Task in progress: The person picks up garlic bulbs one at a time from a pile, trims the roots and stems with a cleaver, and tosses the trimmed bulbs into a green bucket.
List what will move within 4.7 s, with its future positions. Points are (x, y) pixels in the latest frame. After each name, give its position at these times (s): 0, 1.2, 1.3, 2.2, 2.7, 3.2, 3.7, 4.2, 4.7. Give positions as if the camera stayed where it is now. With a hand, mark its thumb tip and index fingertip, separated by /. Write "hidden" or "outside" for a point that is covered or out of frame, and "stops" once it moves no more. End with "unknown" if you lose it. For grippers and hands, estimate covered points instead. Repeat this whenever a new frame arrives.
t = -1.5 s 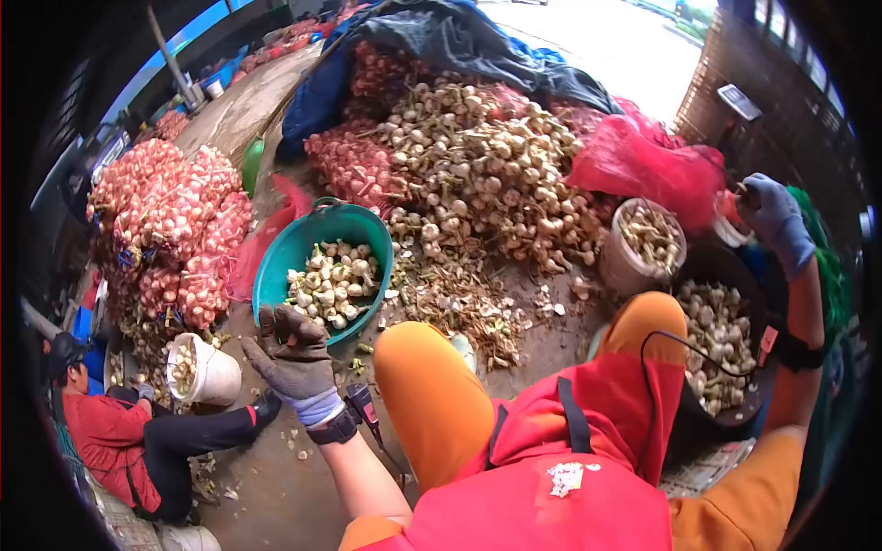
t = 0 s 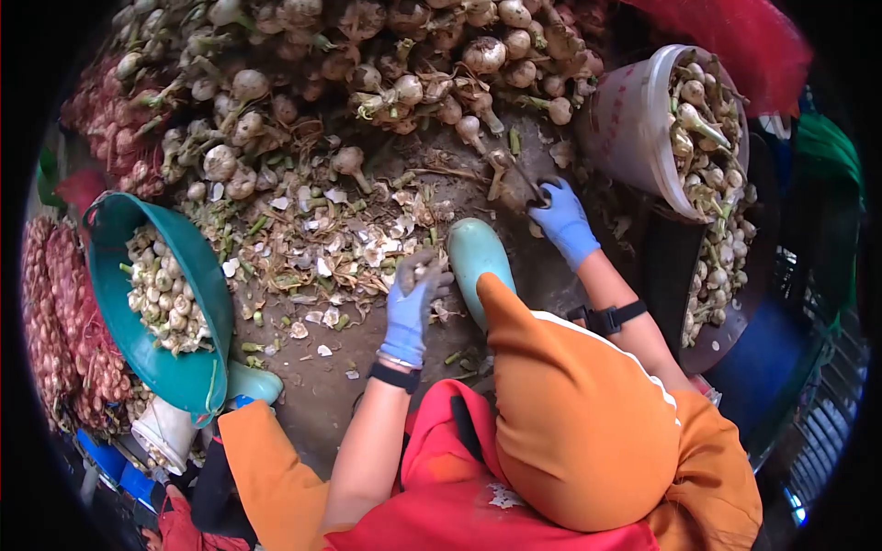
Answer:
cleaver: (521, 176) (374, 221) (426, 173) (291, 220) (317, 215) (366, 304) (370, 184) (333, 137) (371, 294)
garlic bulb: hidden (386, 290) (404, 293) (301, 260) hidden hidden hidden hidden hidden
garlic bulb: (347, 161) (347, 161) (347, 161) (347, 161) (347, 161) (369, 258) (377, 265) hidden hidden
garlic bulb: (408, 90) (408, 90) (408, 90) (408, 90) (408, 90) (408, 90) (408, 90) (386, 171) (370, 256)
left hand: (435, 265)/(428, 253) (347, 301)/(385, 269) (444, 311)/(383, 261) (280, 261)/(301, 245) (278, 266)/(279, 243) (398, 270)/(352, 245) (400, 273)/(352, 240) (264, 280)/(282, 243) (399, 263)/(358, 245)
right hand: (528, 207)/(536, 191) (439, 233)/(435, 219) (436, 215)/(440, 210) (336, 232)/(328, 213) (357, 215)/(358, 202) (411, 262)/(403, 241) (396, 252)/(396, 243) (370, 156)/(365, 135) (417, 257)/(408, 238)

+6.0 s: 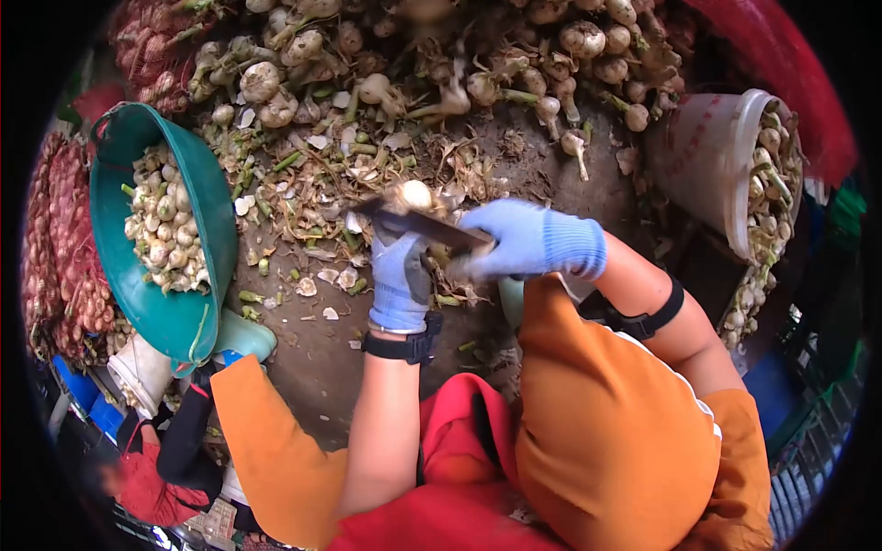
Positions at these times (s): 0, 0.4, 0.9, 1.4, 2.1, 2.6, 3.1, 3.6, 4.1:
cleaver: (420, 226) (419, 273) (452, 121) (403, 154) (411, 275) (469, 139) (485, 145) (438, 130) (413, 255)
garlic bulb: (412, 197) (419, 225) (429, 225) (149, 275) hidden hidden hidden hidden hidden
garlic bulb: (453, 99) (453, 99) hidden hidden (410, 229) (440, 259) (261, 252) hidden hidden
garlic bulb: (482, 88) (482, 88) (482, 88) (482, 88) (482, 88) (482, 88) (482, 88) (405, 210) (403, 231)
left hand: (442, 237)/(430, 205) (438, 245)/(399, 200) (465, 250)/(393, 183) (279, 237)/(303, 191) (444, 251)/(411, 216) (485, 274)/(448, 219) (229, 265)/(257, 213) (431, 233)/(391, 194) (438, 256)/(401, 225)
right hand: (458, 275)/(468, 253) (476, 234)/(471, 212) (449, 202)/(452, 204) (452, 147)/(449, 133) (466, 246)/(460, 216) (479, 195)/(488, 191) (494, 162)/(491, 145) (438, 212)/(444, 217) (467, 226)/(460, 202)

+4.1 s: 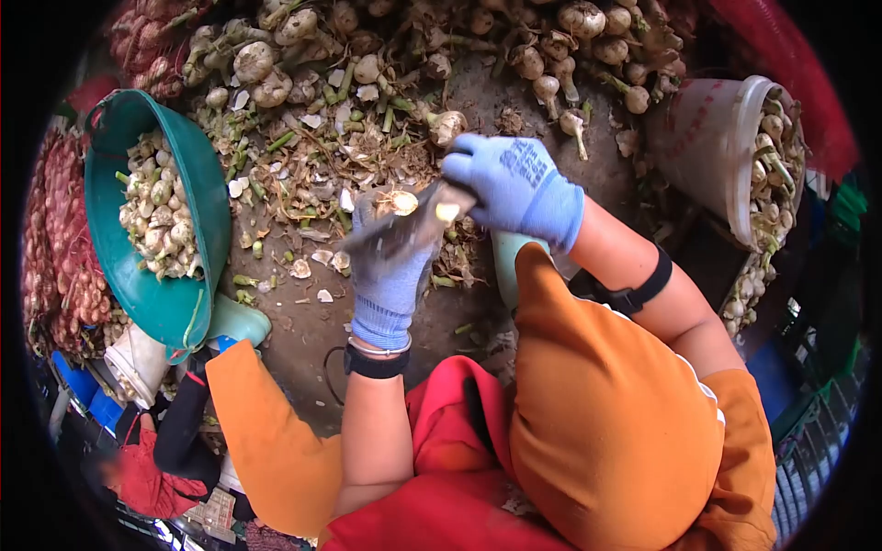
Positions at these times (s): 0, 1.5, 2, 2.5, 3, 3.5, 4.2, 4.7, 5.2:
cleaver: (407, 231) (410, 234) (418, 191) (522, 143) (434, 249) (472, 131) (493, 126) (424, 223) (454, 116)
garlic bulb: (446, 128) (403, 210) (424, 227) hidden hidden hidden hidden hidden hidden
garlic bulb: (571, 124) (571, 124) (571, 124) (506, 142) (435, 204) (431, 191) hidden hidden hidden
garlic bulb: (546, 88) (546, 88) (546, 88) (546, 88) (546, 88) (546, 88) (534, 97) (475, 124) (469, 146)
left hand: (433, 232)/(395, 201) (422, 239)/(390, 201) (433, 225)/(398, 180) (415, 192)/(428, 174) (471, 223)/(426, 187) (455, 208)/(423, 158) (310, 196)/(342, 165) (454, 194)/(452, 168) (435, 199)/(417, 176)
right hand: (462, 201)/(455, 177) (467, 206)/(460, 180) (461, 192)/(462, 173) (519, 167)/(516, 139) (496, 216)/(490, 189) (495, 180)/(495, 175) (520, 155)/(518, 134) (476, 211)/(469, 183) (495, 131)/(494, 116)

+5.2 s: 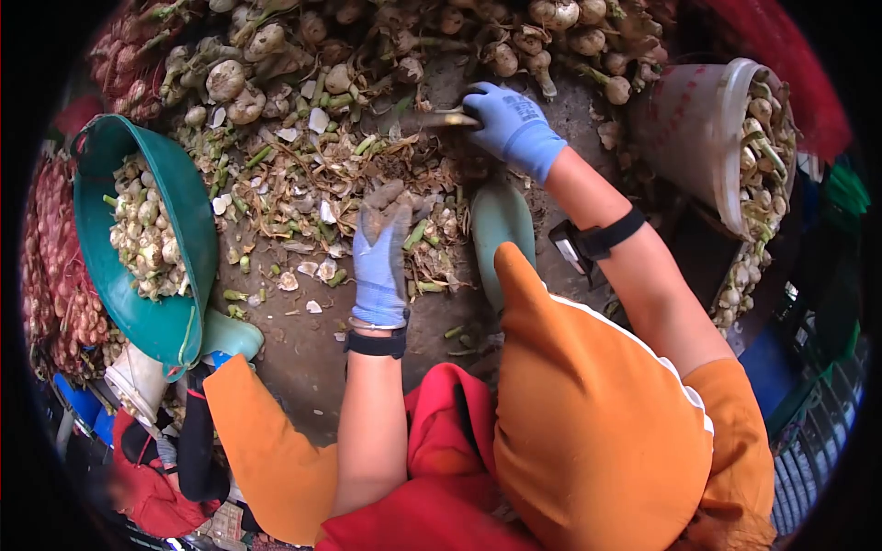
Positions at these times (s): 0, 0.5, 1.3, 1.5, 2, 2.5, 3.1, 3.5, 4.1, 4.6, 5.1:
cleaver: (427, 120) (498, 81) (520, 130) (504, 126) (422, 241) (401, 178) (433, 108) (403, 264) (449, 100) (483, 102) (415, 220)
garlic bulb: (436, 152) (431, 176) hidden hidden hidden hidden hidden hidden hidden hidden hidden
garlic bulb: (409, 69) (409, 69) (414, 70) (434, 119) (433, 192) (400, 199) hidden hidden hidden hidden hidden
garlic bulb: (503, 61) (503, 61) (503, 61) (503, 61) (503, 61) (503, 61) (410, 194) (400, 210) (422, 202) (133, 274) hidden
garlic bulb: hidden (538, 61) (538, 61) (538, 61) (538, 61) (538, 61) (538, 61) (538, 61) (538, 61) (538, 61) (407, 188)
left hand: (409, 207)/(391, 184) (441, 199)/(419, 161) (424, 106)/(399, 65) (450, 136)/(428, 105) (471, 208)/(431, 171) (410, 194)/(395, 176) (435, 209)/(392, 163) (447, 236)/(391, 182) (455, 224)/(393, 165) (201, 282)/(231, 198) (447, 214)/(401, 171)
right hand: (470, 133)/(468, 117) (472, 159)/(472, 168) (509, 169)/(519, 168) (502, 165)/(511, 153) (488, 210)/(482, 182) (468, 182)/(470, 166) (436, 195)/(439, 193) (467, 225)/(453, 197) (448, 182)/(448, 183) (528, 125)/(527, 105) (478, 201)/(475, 173)

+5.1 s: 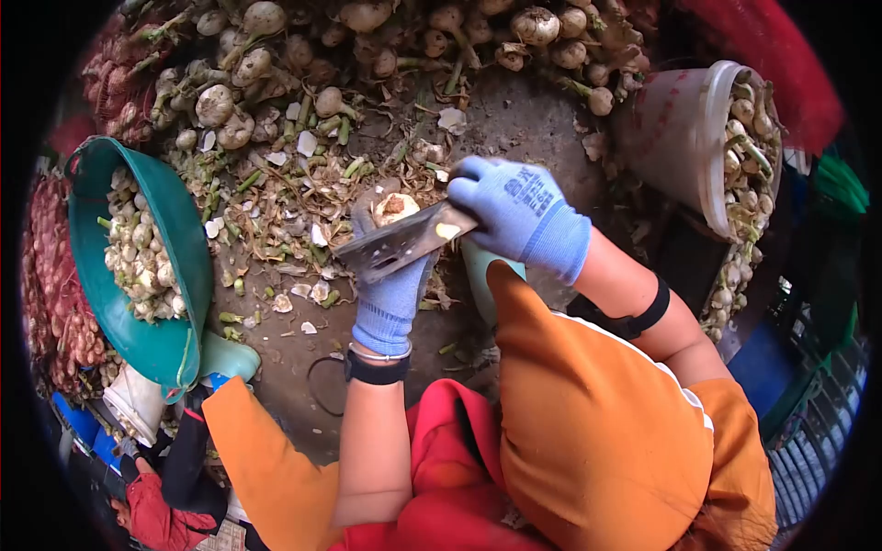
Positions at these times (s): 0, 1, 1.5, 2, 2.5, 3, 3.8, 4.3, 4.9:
cleaver: (404, 242) (527, 86) (440, 180) (420, 168) (466, 121) (439, 244) (434, 124) (407, 195) (456, 123)
garlic bulb: (395, 211) (136, 289) hidden hidden hidden hidden hidden hidden hidden
garlic bulb: (599, 101) (599, 101) (397, 204) (416, 237) (214, 278) hidden hidden hidden hidden
garlic bulb: hidden hidden hidden hidden hidden (415, 173) (417, 242) (391, 255) hidden
garlic bulb: hidden hidden hidden hidden hidden (511, 137) hidden hidden (469, 218)
left hand: (434, 235)/(388, 195) (158, 310)/(176, 242) (422, 221)/(398, 190) (450, 249)/(401, 205) (208, 289)/(226, 231) (426, 211)/(445, 204) (458, 260)/(405, 206) (351, 247)/(358, 215) (463, 244)/(451, 193)
right hand: (465, 222)/(460, 194) (547, 120)/(547, 104) (454, 234)/(453, 214) (472, 186)/(474, 170) (501, 144)/(502, 132) (457, 252)/(448, 230) (448, 180)/(452, 181) (469, 203)/(469, 183) (471, 178)/(468, 178)

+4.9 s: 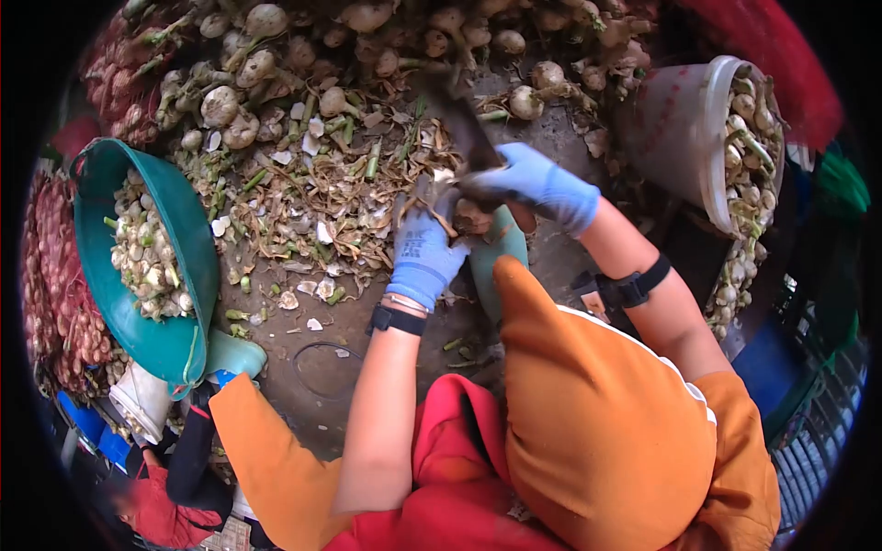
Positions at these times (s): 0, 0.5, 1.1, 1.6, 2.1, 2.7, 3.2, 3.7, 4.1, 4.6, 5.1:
cleaver: (458, 121) (433, 216) (415, 267) (432, 138) (496, 131) (449, 115) (409, 245) (465, 173) (478, 101) (407, 268) (435, 127)
garlic bulb: (471, 215) (417, 239) (395, 239) (424, 244) (365, 255) hidden hidden hidden hidden hidden hidden
garlic bulb: (454, 117) (454, 117) (454, 117) (454, 117) (454, 117) (411, 201) (402, 223) (367, 246) hidden hidden hidden
garlic bulb: (525, 102) (525, 102) (525, 102) (525, 102) (525, 102) (525, 102) (525, 102) (525, 102) (431, 178) (380, 245) (417, 225)
left hand: (466, 240)/(454, 190) (436, 257)/(412, 210) (417, 279)/(394, 234) (444, 263)/(399, 205) (389, 244)/(363, 215) (432, 215)/(404, 181) (448, 247)/(405, 210) (379, 240)/(354, 206) (410, 225)/(380, 184) (432, 246)/(373, 204) (452, 246)/(383, 188)
right hand: (472, 175)/(470, 175) (474, 234)/(473, 205) (470, 236)/(454, 206) (442, 217)/(440, 205) (515, 168)/(518, 157) (438, 202)/(431, 195) (465, 215)/(461, 192) (480, 192)/(475, 172) (461, 166)/(456, 170) (467, 232)/(458, 204) (443, 198)/(445, 200)

